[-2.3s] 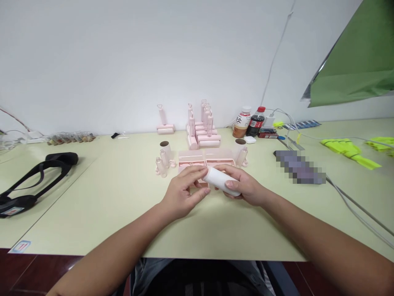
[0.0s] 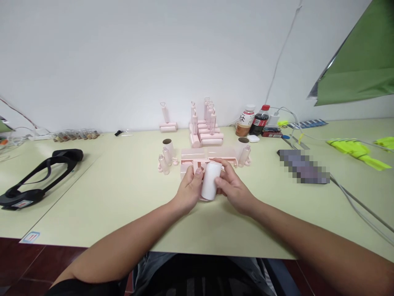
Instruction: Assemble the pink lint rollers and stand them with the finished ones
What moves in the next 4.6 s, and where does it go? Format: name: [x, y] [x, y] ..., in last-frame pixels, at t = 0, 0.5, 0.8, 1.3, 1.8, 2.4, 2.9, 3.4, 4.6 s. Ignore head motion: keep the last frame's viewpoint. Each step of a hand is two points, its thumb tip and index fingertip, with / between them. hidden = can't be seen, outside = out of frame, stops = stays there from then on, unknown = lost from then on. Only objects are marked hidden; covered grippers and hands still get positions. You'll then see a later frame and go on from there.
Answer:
white lint roll: [211, 181] [218, 187] [213, 198] [213, 208] [214, 206] hidden hidden [224, 176] [230, 174]
pink roller frame: [199, 174] [215, 177] [211, 184] [211, 195] [210, 191] [207, 190] [208, 188] [214, 176] [220, 175]
clear pink roller handle: [162, 162] [162, 162] [162, 162] [162, 162] [162, 162] [162, 162] [162, 162] [162, 162] [200, 177]
left hand: [203, 167]/[206, 172] [215, 188]/[213, 173] [218, 194]/[214, 168] [219, 201]/[225, 183] [218, 195]/[221, 183] [222, 205]/[219, 183] [218, 204]/[215, 179] [185, 160]/[186, 156] [206, 187]/[206, 179]
right hand: [215, 177]/[212, 161] [227, 167]/[209, 174] [219, 174]/[203, 182] [215, 183]/[213, 200] [214, 183]/[210, 202] [214, 190]/[206, 199] [215, 198]/[200, 193] [215, 179]/[213, 180] [223, 175]/[217, 177]

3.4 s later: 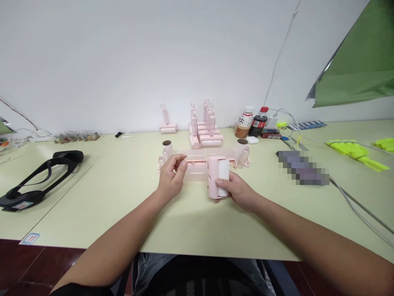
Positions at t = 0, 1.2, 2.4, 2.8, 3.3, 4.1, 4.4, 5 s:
white lint roll: [223, 178] [229, 175] [225, 180] [222, 182] [238, 193] [244, 154] [251, 157] [270, 176]
pink roller frame: [213, 178] [219, 176] [215, 181] [212, 185] [223, 191] [240, 166] [241, 165] [254, 180]
clear pink roller handle: [161, 162] [199, 179] [203, 183] [200, 186] [205, 186] [215, 183] [214, 176] [229, 184]
pink hanging loop cap: [160, 170] [160, 170] [160, 170] [160, 170] [160, 170] [165, 173] [198, 180] [205, 188]
left hand: [184, 162]/[185, 158] [205, 188]/[205, 180] [204, 186]/[203, 190] [204, 188]/[201, 193] [209, 189]/[204, 181] [168, 172]/[165, 174] [201, 180]/[195, 179] [210, 188]/[204, 185]
right hand: [214, 181]/[213, 181] [222, 176]/[216, 179] [215, 186]/[217, 181] [212, 188]/[213, 181] [229, 173]/[209, 183] [230, 170]/[222, 167] [231, 171]/[224, 163] [225, 180]/[215, 181]

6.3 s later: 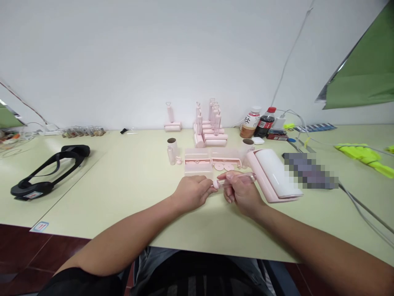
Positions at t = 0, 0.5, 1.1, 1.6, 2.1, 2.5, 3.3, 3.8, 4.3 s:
white lint roll: [277, 173] [282, 181] [285, 169] [252, 165] [207, 169] [205, 172] [207, 170] [208, 169] [225, 152]
pink roller frame: [261, 177] [265, 184] [269, 177] [251, 186] [213, 178] [211, 180] [211, 179] [212, 177] [225, 163]
clear pink roller handle: [236, 180] [238, 186] [243, 183] [233, 189] [227, 196] [227, 198] [226, 197] [226, 198] [225, 185]
pink hanging loop cap: [214, 184] [214, 188] [223, 195] [231, 204] [241, 214] [242, 214] [242, 216] [241, 215] [226, 203]
translucent pink roller cover: [198, 169] [198, 169] [198, 169] [203, 175] [192, 154] [195, 159] [203, 166] [207, 167] [226, 151]
left hand: [215, 188]/[208, 190] [214, 185]/[209, 201] [204, 174]/[200, 180] [198, 183]/[201, 168] [187, 156]/[189, 153] [194, 163]/[194, 155] [202, 172]/[203, 162] [201, 169]/[201, 159] [231, 206]/[216, 212]
right hand: [225, 172]/[220, 180] [223, 183]/[218, 185] [229, 182]/[230, 189] [221, 182]/[224, 183] [217, 188]/[220, 189] [215, 191]/[216, 189] [213, 187]/[217, 190] [212, 185]/[216, 187] [221, 171]/[218, 173]

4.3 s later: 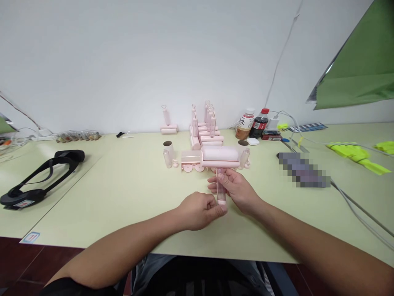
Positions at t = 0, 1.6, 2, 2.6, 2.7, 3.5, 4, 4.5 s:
pink roller frame: [220, 164] [166, 134] stops
clear pink roller handle: [221, 187] [161, 123] [162, 122] [164, 119] stops
pink hanging loop cap: [222, 206] [158, 116] [160, 113] [162, 109] stops
translucent pink roller cover: [220, 153] [167, 137] hidden hidden hidden [167, 136] stops
white lint roll: [169, 151] [169, 151] [169, 151] [169, 151] [167, 151] [232, 167] [225, 171] [222, 173]
round pink end cap: [199, 168] [199, 168] [199, 168] [199, 168] [199, 168] [201, 167] [199, 173] [201, 183]
round pink end cap: [188, 168] [188, 168] [188, 168] [188, 168] [188, 168] [188, 167] [188, 169] [192, 177]
left hand: [227, 207]/[213, 214] [158, 116]/[155, 115] unknown

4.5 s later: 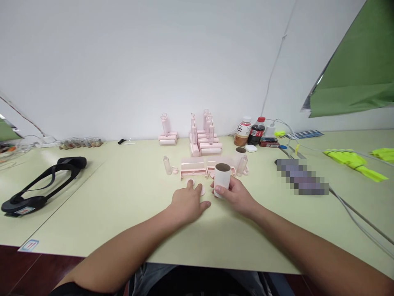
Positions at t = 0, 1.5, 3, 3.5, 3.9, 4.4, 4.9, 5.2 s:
white lint roll: [222, 180] [216, 186] [221, 186] [223, 187] [223, 177] [219, 180] stops
round pink end cap: [201, 190] [196, 174] [215, 170] hidden hidden hidden hidden hidden
round pink end cap: [192, 184] [192, 187] [193, 183] [195, 186] [198, 175] [201, 179] stops
left hand: [209, 201]/[201, 192] [199, 176]/[197, 174] [193, 186]/[195, 178] [195, 190]/[194, 189] [199, 178]/[201, 173] [203, 181]/[200, 174] stops
right hand: [214, 186]/[214, 183] [212, 196]/[210, 189] [216, 185]/[215, 187] [220, 180]/[221, 165] [230, 171]/[233, 169] [225, 176]/[225, 174] stops

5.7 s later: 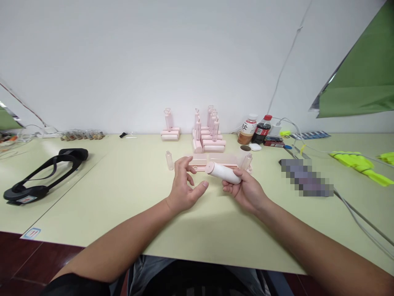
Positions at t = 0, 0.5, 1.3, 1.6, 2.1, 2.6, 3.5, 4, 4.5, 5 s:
white lint roll: [225, 173] [218, 171] [224, 182] [223, 181] [219, 184] [220, 181] [218, 193] [216, 207] [215, 208] [212, 207]
round pink end cap: hidden hidden [233, 190] [233, 188] [228, 188] [234, 182] hidden hidden hidden hidden
pink roller frame: [198, 168] [198, 168] [197, 168] [196, 179] [194, 176] [191, 176] [212, 174] [207, 193] [208, 192] [205, 188]
left hand: [208, 185]/[199, 159] [206, 180]/[204, 162] [193, 178]/[193, 167] [197, 173]/[190, 174] [199, 183]/[191, 170] [194, 178]/[195, 166] [209, 173]/[210, 165] [216, 191]/[221, 184] [215, 190]/[220, 186] [214, 183]/[215, 183]
right hand: [231, 170]/[226, 168] [232, 175]/[220, 163] [227, 188]/[215, 170] [228, 184]/[215, 170] [223, 183]/[211, 174] [232, 176]/[214, 172] [222, 175]/[201, 182] [220, 186]/[205, 204] [217, 185]/[202, 199] [213, 181]/[197, 203]

